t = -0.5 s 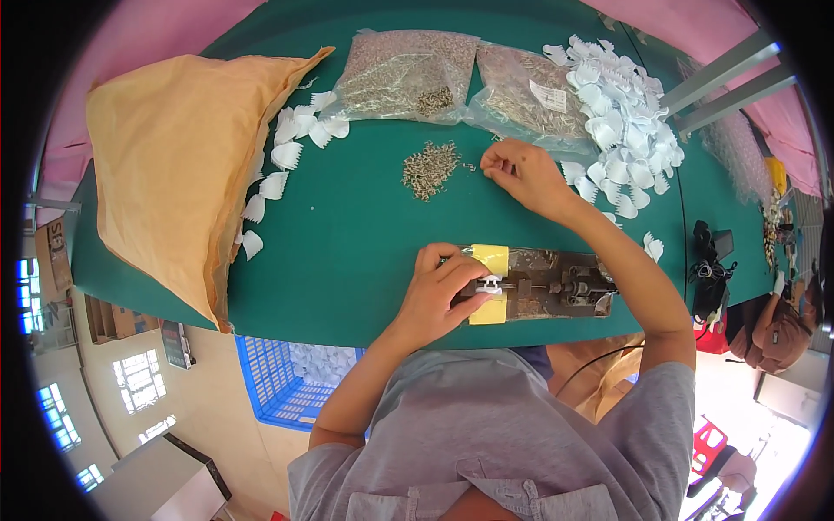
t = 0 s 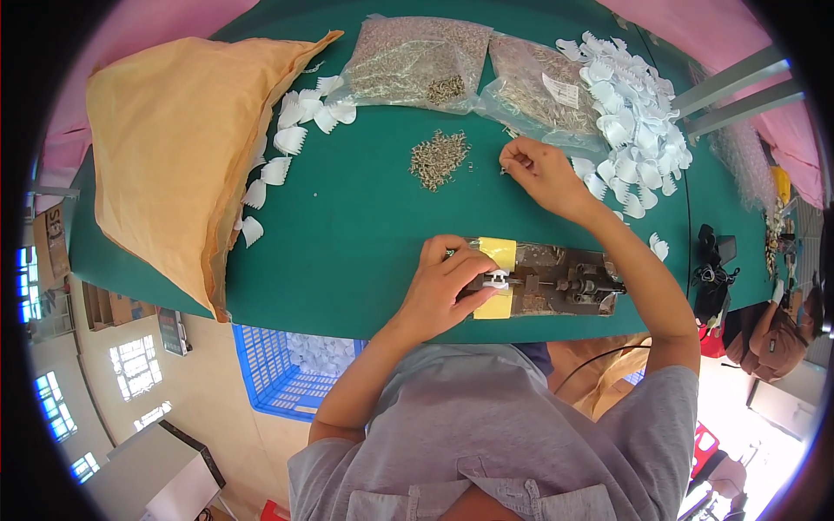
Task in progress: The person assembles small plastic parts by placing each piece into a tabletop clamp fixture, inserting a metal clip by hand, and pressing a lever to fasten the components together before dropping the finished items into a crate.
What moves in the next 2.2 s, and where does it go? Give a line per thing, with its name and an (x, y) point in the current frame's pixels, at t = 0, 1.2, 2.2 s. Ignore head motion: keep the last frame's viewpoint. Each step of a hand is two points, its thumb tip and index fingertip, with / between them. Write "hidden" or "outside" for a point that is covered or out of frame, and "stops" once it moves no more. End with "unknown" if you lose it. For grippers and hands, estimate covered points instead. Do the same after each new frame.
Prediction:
small metal spring clip: (502, 169) (530, 186) (496, 274)
right hand: (506, 162)/(508, 159) (539, 190)/(537, 185) (506, 280)/(508, 276)

